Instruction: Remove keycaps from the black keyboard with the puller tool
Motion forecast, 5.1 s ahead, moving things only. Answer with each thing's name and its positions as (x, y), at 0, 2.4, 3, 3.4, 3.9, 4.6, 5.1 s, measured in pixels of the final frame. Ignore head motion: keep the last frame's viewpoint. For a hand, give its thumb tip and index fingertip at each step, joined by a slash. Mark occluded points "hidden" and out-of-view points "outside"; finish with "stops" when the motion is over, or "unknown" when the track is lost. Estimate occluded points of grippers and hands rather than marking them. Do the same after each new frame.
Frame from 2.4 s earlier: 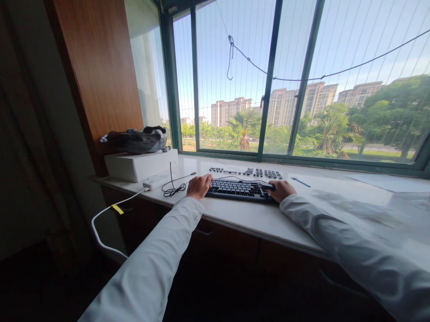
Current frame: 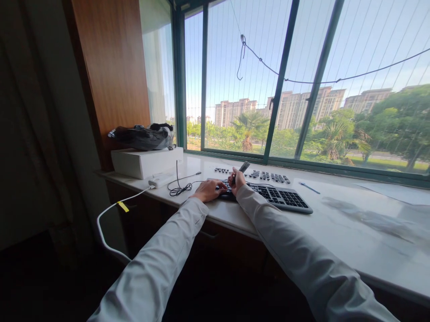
dark gray keycap puller tool: (241, 171) (241, 167) (225, 173) stops
left hand: (226, 191)/(227, 188) (223, 181)/(222, 180) (219, 178)/(219, 175) stops
right hand: (234, 168)/(234, 174) (232, 164)/(235, 173) (221, 176)/(223, 180) (221, 176)/(223, 176) (220, 176)/(224, 180) stops

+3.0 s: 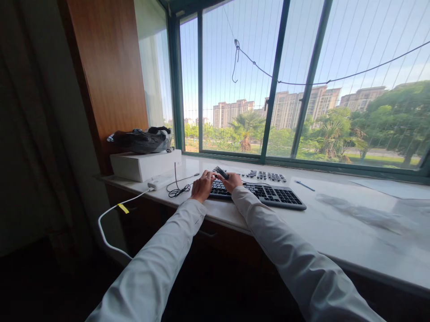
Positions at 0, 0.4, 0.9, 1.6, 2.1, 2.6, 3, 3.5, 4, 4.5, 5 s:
dark gray keycap puller tool: (222, 174) (222, 174) (222, 174) (222, 175) (222, 175) (222, 175) (221, 178) (259, 190) (278, 198) (275, 208) (273, 210)
small black keycap: hidden hidden hidden hidden hidden hidden (209, 180) (214, 177) (213, 175) (222, 165) (229, 170)
left hand: (216, 178)/(216, 175) (216, 178)/(215, 175) (215, 176)/(216, 177) (216, 177)/(215, 176) (217, 179)/(215, 176) (215, 180)/(215, 176) (214, 180)/(214, 176) (215, 180)/(215, 176) (215, 178)/(215, 174) (225, 166)/(224, 164) (229, 171)/(230, 170)
right hand: (218, 176)/(221, 180) (218, 176)/(221, 177) (217, 176)/(221, 180) (217, 177)/(219, 180) (218, 178)/(220, 180) (218, 178)/(220, 180) (226, 180)/(224, 175) (260, 189)/(262, 186) (283, 195)/(282, 194) (278, 199)/(281, 205) (277, 200)/(280, 206)

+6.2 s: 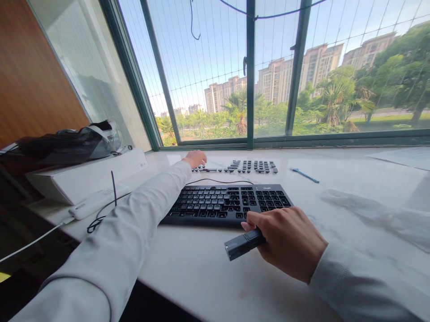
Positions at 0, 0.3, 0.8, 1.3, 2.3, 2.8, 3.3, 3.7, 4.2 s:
dark gray keycap puller tool: (245, 243) (245, 243) (244, 243) (252, 228) (271, 201) (253, 170) (210, 171) (205, 173) (200, 174)
left hand: (205, 164)/(205, 164) (204, 166)/(208, 163) (203, 165)/(208, 162) (201, 160)/(207, 159) (185, 194)/(188, 193) (176, 194)/(183, 197) stops
right hand: (251, 224)/(258, 233) (250, 225)/(258, 233) (251, 225)/(258, 233) (256, 213)/(264, 221) (277, 205)/(271, 197) (233, 166)/(240, 181) (198, 163)/(197, 175) (194, 166)/(194, 176) (194, 162)/(189, 179)

